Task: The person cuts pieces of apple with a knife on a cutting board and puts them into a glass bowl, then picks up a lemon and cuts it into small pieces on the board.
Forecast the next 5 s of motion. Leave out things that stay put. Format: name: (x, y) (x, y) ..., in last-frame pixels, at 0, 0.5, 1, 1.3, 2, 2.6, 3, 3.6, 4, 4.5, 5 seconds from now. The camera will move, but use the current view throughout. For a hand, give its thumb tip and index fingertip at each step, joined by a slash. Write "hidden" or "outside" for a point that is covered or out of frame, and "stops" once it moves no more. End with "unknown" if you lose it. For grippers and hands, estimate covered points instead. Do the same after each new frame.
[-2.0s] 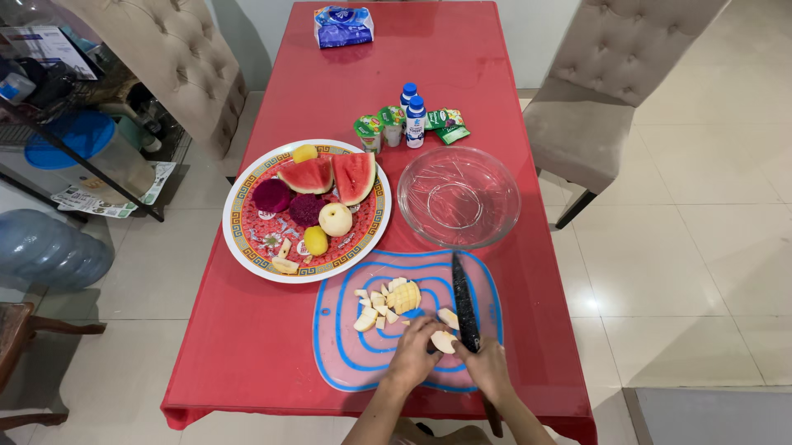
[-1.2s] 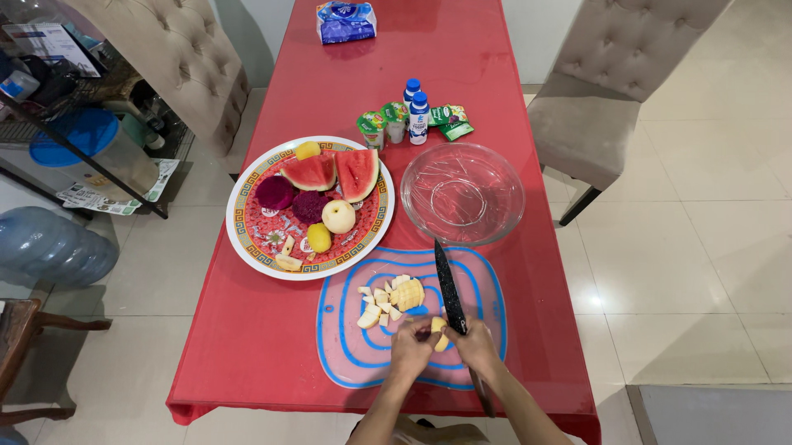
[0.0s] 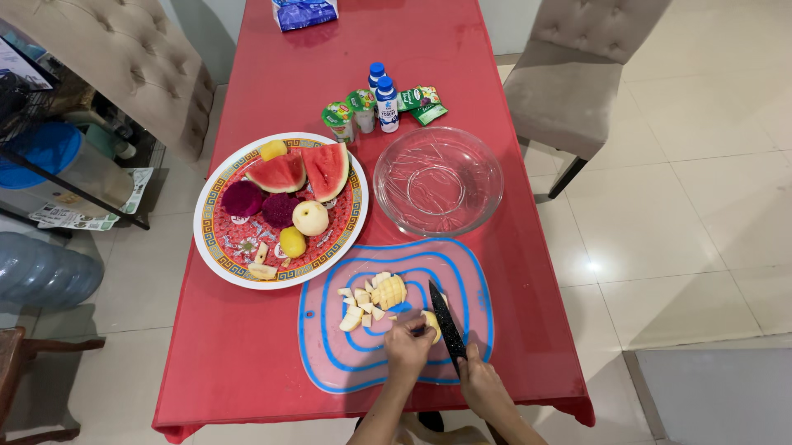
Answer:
black knife with brown handle: (457, 354) (454, 347) (444, 348) (441, 342) (442, 340) (448, 345) (460, 323) (473, 309) (464, 328) (429, 347) (439, 343)
peeled apple chunk: (432, 325) (430, 321) (429, 320) (426, 320) (423, 320) (415, 322) (412, 322) (419, 321) (431, 320) (406, 336) (410, 331)
left hand: (432, 327)/(424, 317) (431, 324)/(424, 317) (432, 325)/(424, 317) (430, 327)/(422, 318) (428, 327)/(413, 311) (419, 330)/(413, 319) (421, 332)/(408, 314) (424, 332)/(416, 313) (417, 325)/(424, 315) (406, 340)/(405, 335) (412, 342)/(402, 320)
right hand: (460, 360)/(467, 354) (456, 355)/(463, 360) (443, 351)/(450, 335) (443, 355)/(449, 333) (447, 349)/(452, 324) (447, 342)/(452, 328) (437, 324)/(459, 322) (457, 307)/(469, 310) (451, 324)/(452, 334) (417, 339)/(423, 342) (430, 338)/(438, 331)

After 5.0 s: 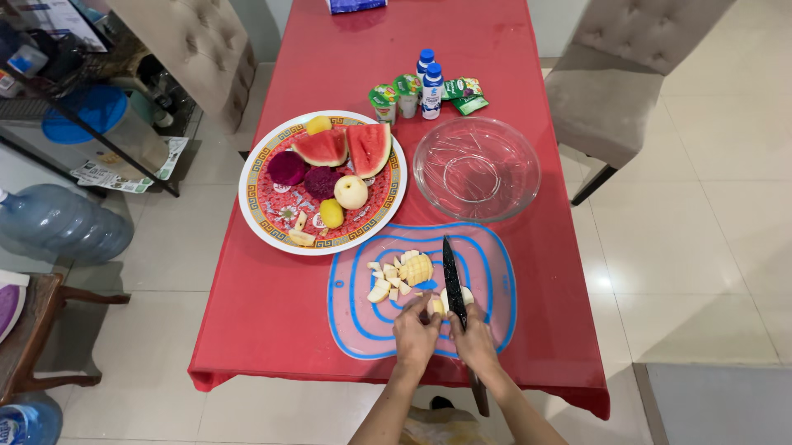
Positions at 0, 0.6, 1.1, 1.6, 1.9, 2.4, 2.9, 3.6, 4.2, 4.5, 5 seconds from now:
black knife with brown handle: (460, 321) (458, 338) (457, 343) (456, 339) (454, 339) (446, 329) (440, 321) (448, 345) (446, 352) (471, 339) (474, 344)
peeled apple chunk: (434, 307) (434, 304) (429, 305) (430, 303) (427, 302) (425, 302) (425, 303) (429, 308) (418, 312) (419, 313) (439, 312)
left hand: (437, 315)/(428, 294) (437, 312)/(423, 293) (433, 312)/(421, 296) (434, 312)/(423, 295) (432, 313)/(421, 295) (431, 315)/(419, 297) (429, 314)/(418, 297) (433, 317)/(422, 300) (419, 321)/(410, 296) (421, 312)/(415, 295) (441, 325)/(436, 298)
right hand: (452, 315)/(460, 311) (460, 341)/(468, 341) (457, 346)/(465, 346) (457, 342)/(464, 347) (454, 342)/(461, 345) (446, 332)/(452, 336) (440, 328)/(446, 333) (455, 366)/(457, 355) (446, 356)/(450, 362) (470, 343)/(474, 345) (475, 352)/(477, 359)

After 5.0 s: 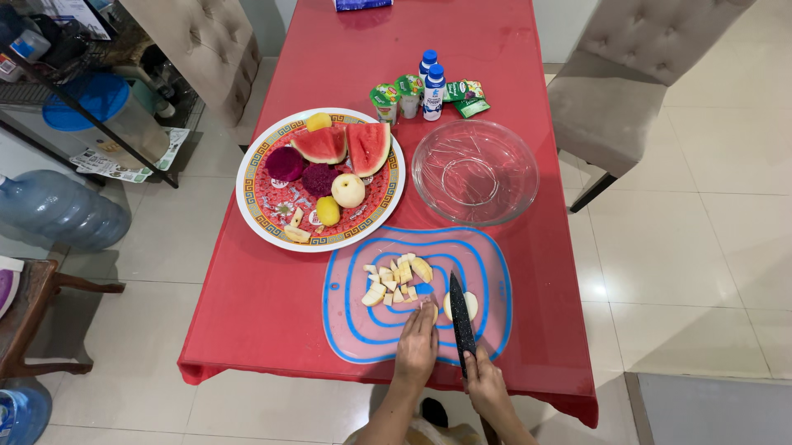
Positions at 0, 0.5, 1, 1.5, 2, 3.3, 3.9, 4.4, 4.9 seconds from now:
black knife with brown handle: (467, 346) (461, 339) (464, 352) (457, 350) (453, 344) (451, 347) (453, 347) (449, 351) (446, 349)
left hand: (434, 326)/(430, 299) (425, 323)/(423, 298) (426, 329)/(425, 305) (424, 328)/(426, 319) (421, 325)/(424, 318) (420, 328)/(421, 321) stops
right hand: (467, 354)/(469, 362) (464, 346)/(473, 350) (474, 368)/(477, 369) (473, 370)/(471, 365) (464, 367)/(463, 360) (465, 368)/(464, 363) (458, 358)/(463, 355) (467, 373)/(464, 367) (457, 364)/(458, 361)

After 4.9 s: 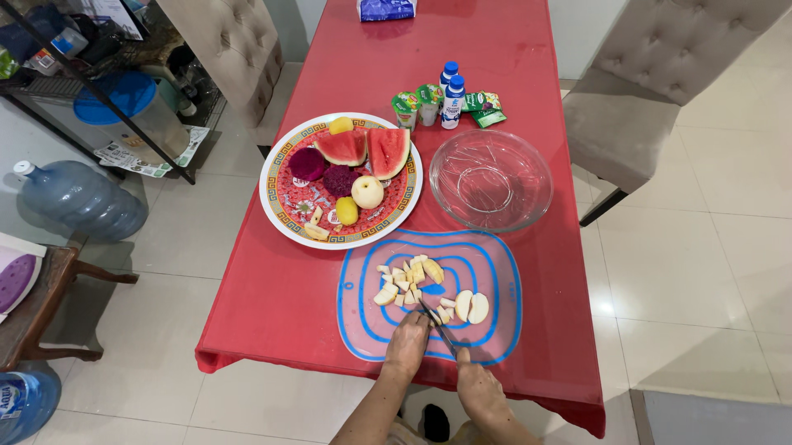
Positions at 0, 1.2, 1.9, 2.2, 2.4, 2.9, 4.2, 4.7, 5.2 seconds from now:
black knife with brown handle: (453, 350) (489, 350) (519, 323) (517, 327) (515, 331) (508, 325) (495, 322) stops
pair of apple slices: (471, 307) (471, 307) (473, 296) stops
left hand: (427, 326)/(426, 324) (454, 282)/(445, 273) (489, 315)/(457, 285) (475, 310)/(467, 272) (467, 304)/(474, 272) (464, 299)/(474, 287) (464, 302)/(465, 299) stops
right hand: (463, 366)/(465, 363) (489, 355)/(496, 368) (516, 323)/(520, 335) (516, 327)/(521, 339) (513, 331)/(517, 341) (509, 331)/(517, 338) (499, 336)/(504, 341) (497, 332)/(499, 327) (492, 333)/(500, 337)

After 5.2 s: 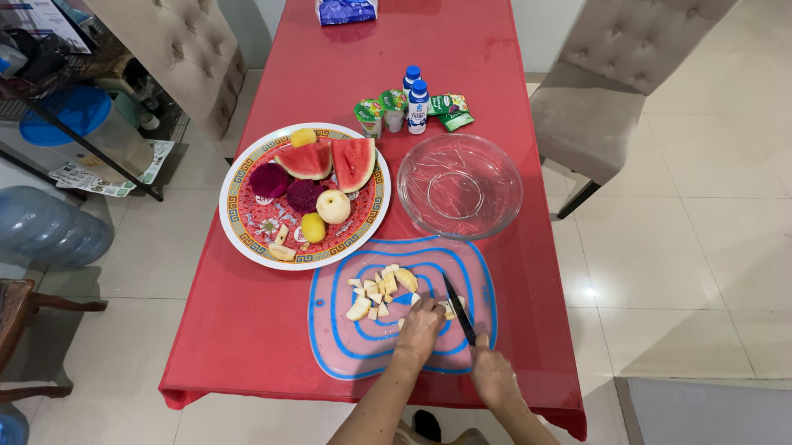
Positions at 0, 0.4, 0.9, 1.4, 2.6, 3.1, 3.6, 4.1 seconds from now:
black knife with brown handle: (471, 336) (464, 341) (458, 337) (460, 341) (472, 332) (498, 343) (489, 288) (464, 269)
left hand: (440, 319)/(441, 315) (438, 319)/(439, 316) (439, 321)/(440, 315) (431, 320)/(435, 316) (432, 314)/(428, 288) (440, 317)/(429, 288) (404, 318)/(364, 276) (388, 327)/(362, 263)
right hand: (473, 349)/(482, 352) (472, 356)/(475, 358) (465, 352)/(468, 347) (469, 356)/(470, 356) (473, 345)/(483, 348) (492, 349)/(509, 335) (484, 296)/(495, 276) (461, 278)/(467, 256)

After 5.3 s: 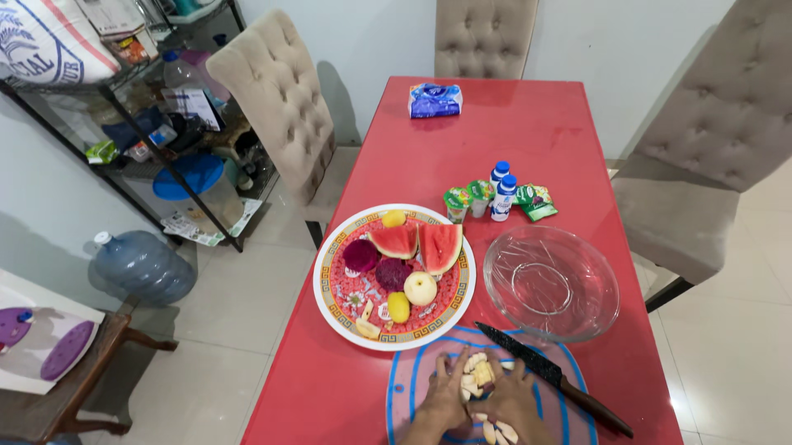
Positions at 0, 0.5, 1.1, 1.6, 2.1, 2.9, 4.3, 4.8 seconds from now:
pile of chopped apple pieces: (478, 376) (475, 375) (488, 382) (505, 376) (546, 306) (542, 318) (537, 307) (537, 307)
left hand: (474, 417)/(463, 348) (469, 409)/(466, 352) (485, 414)/(484, 362) (501, 420)/(500, 360) (547, 337)/(539, 290) (526, 314)/(527, 291) (510, 302)/(517, 285) (498, 330)/(505, 312)
right hand: (473, 413)/(490, 352) (470, 401)/(485, 354) (478, 399)/(487, 363) (497, 393)/(507, 365) (537, 320)/(544, 297) (553, 309)/(539, 302) (565, 335)/(564, 332) (574, 333)/(573, 326)

